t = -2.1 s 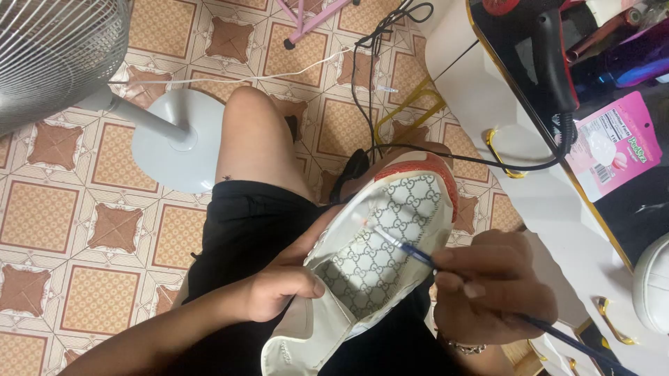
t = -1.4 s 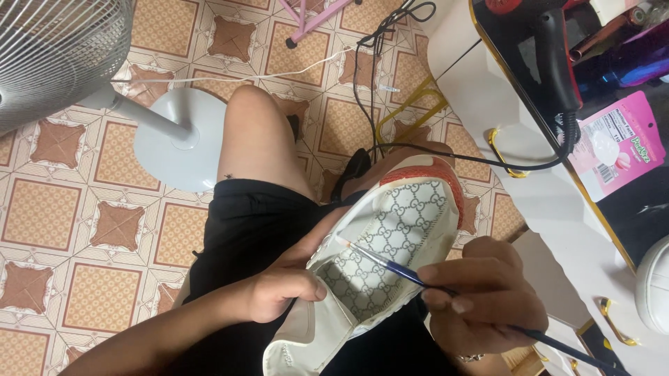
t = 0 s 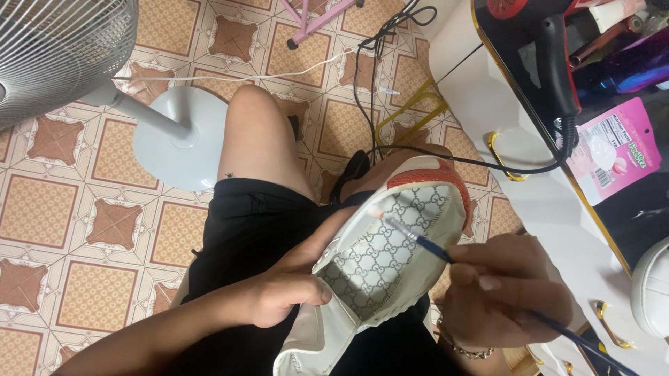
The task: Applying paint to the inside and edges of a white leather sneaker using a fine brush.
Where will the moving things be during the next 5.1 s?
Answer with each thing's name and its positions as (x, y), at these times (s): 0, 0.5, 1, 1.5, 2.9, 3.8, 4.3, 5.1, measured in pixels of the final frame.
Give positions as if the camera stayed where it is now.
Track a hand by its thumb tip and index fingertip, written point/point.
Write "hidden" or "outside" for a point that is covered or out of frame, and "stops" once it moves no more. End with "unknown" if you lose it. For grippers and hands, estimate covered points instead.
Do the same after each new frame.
blue fine paintbrush: (502, 291) (499, 301) (511, 289) (516, 305) (511, 295) (505, 305) (515, 292) (500, 300)
left hand: (317, 300)/(370, 213) (321, 298)/(362, 204) (330, 298)/(357, 201) stops
right hand: (456, 255)/(499, 276) (466, 266)/(507, 293) (478, 248)/(521, 276) (477, 270)/(522, 288) (486, 255)/(524, 277) (471, 273)/(520, 294) (489, 262)/(536, 288) (475, 266)/(522, 300)

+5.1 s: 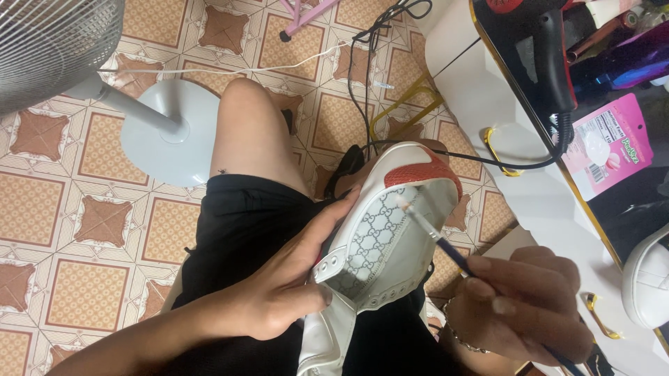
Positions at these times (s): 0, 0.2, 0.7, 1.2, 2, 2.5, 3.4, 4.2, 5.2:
white sneaker with red heel: (376, 245) (373, 247) (364, 252) (359, 253) (355, 254) (356, 255) (330, 243) (339, 242) (365, 246)
blue fine paintbrush: (500, 297) (504, 287) (486, 300) (487, 298) (498, 304) (514, 299) outside outside (507, 291)
left hand: (318, 300)/(351, 198) (318, 295)/(356, 198) (301, 283)/(347, 211) (303, 280)/(343, 217) (300, 276)/(339, 218) (303, 281)/(340, 215) (286, 279)/(313, 226) (332, 296)/(335, 215) (368, 311)/(369, 198)
right hand: (475, 262)/(522, 296) (478, 248)/(517, 279) (436, 260)/(480, 284) (424, 241)/(461, 263) (411, 241)/(437, 259) (420, 244)/(442, 256) outside outside (432, 221)/(457, 237)

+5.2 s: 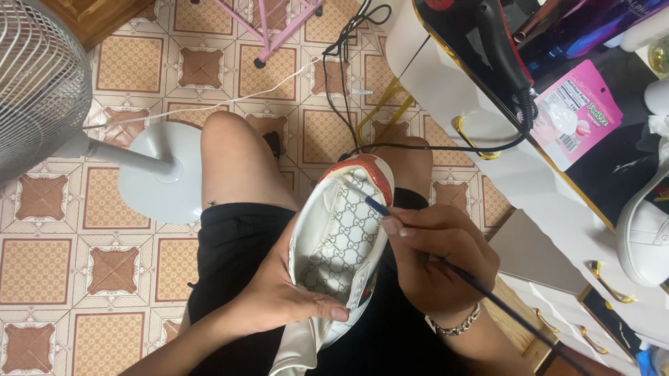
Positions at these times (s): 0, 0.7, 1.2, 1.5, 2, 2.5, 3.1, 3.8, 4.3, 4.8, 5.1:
blue fine paintbrush: (465, 277) (470, 285) (465, 291) (463, 291) (474, 290) (468, 297) (461, 298) (453, 283) (447, 298) (448, 291) (449, 297)
right hand: (388, 220)/(412, 232) (388, 230)/(414, 244) (373, 242)/(392, 254) (376, 243)/(394, 251) (383, 242)/(407, 254) (375, 246)/(391, 257) (374, 245)/(395, 254) (382, 220)/(408, 235) (379, 241)/(409, 255) (375, 220)/(396, 237) (369, 243)/(393, 255)

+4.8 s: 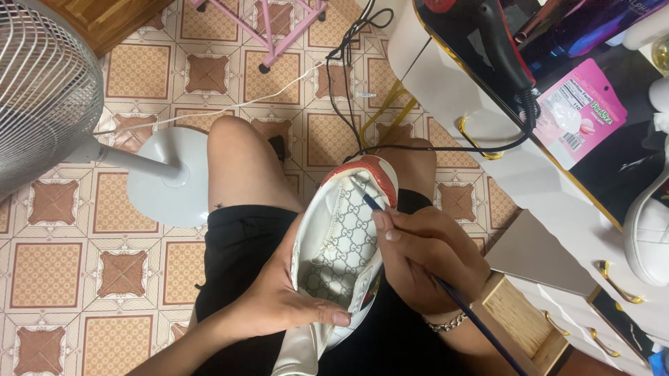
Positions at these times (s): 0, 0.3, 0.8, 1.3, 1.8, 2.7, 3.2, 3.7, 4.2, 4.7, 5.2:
white sneaker with red heel: (341, 254) (340, 255) (342, 254) (312, 250) (311, 243) (345, 244) (348, 250) stops
blue fine paintbrush: (447, 288) (448, 294) (471, 289) (602, 260) (664, 194) (583, 261) (476, 275) (467, 272) (437, 278) stops
left hand: (348, 320)/(336, 206) (347, 322)/(335, 207) (348, 322)/(338, 207) (320, 295)/(307, 231) (316, 279)/(302, 227) (357, 279)/(337, 200) (356, 300)/(339, 204) (358, 305)/(349, 216) stops
right hand: (374, 219)/(395, 235) (368, 242)/(392, 253) (397, 232)/(428, 250) (542, 199)/(570, 227) (605, 144)/(619, 164) (584, 243)/(590, 257) (409, 237)/(442, 249) (425, 234)/(460, 253) (405, 261)/(441, 274) (406, 253)/(440, 269) (403, 258)/(437, 272)

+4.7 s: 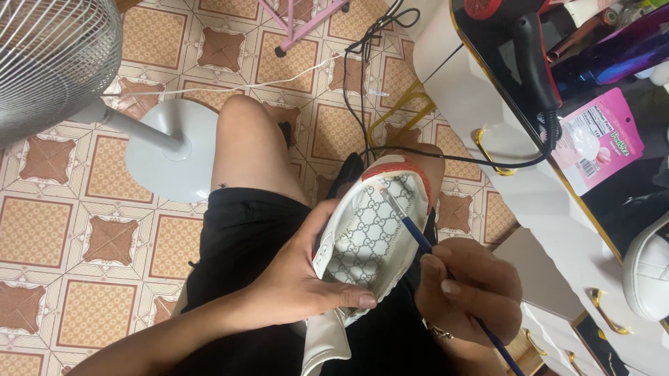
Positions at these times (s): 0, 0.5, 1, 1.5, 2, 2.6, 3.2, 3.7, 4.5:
right hand: (424, 257)/(459, 278) (420, 262)/(457, 281) (432, 262)/(464, 289) (438, 262)/(469, 291) (426, 269)/(464, 296) (441, 258)/(472, 285) (430, 255)/(463, 278) (413, 267)/(448, 284) (429, 263)/(466, 285)

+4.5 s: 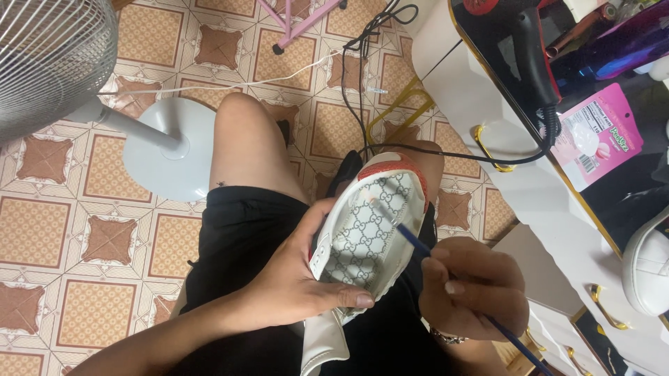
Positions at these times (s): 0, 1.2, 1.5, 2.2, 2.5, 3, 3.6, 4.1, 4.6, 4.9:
white sneaker with red heel: (365, 244) (366, 245) (367, 246) (366, 246) (366, 246) (366, 247) (364, 245) (340, 236) (329, 235) (329, 234)
blue fine paintbrush: (462, 292) (479, 301) (477, 303) (456, 284) (454, 287) (457, 286) (463, 284) (595, 271) outside outside
left hand: (370, 303)/(361, 209) (369, 307)/(362, 211) (371, 306)/(364, 211) (370, 307)/(362, 208) (369, 305)/(362, 209) (370, 306)/(362, 211) (368, 303)/(360, 207) (352, 295)/(346, 211) (338, 279)/(328, 199) (341, 275)/(329, 192)
right hand: (427, 260)/(464, 282) (429, 264)/(472, 279) (422, 269)/(465, 284) (427, 258)/(463, 279) (430, 261)/(465, 288) (433, 265)/(462, 291) (445, 257)/(482, 288) (594, 235)/(601, 268) (659, 164)/(660, 191) (645, 160)/(645, 185)

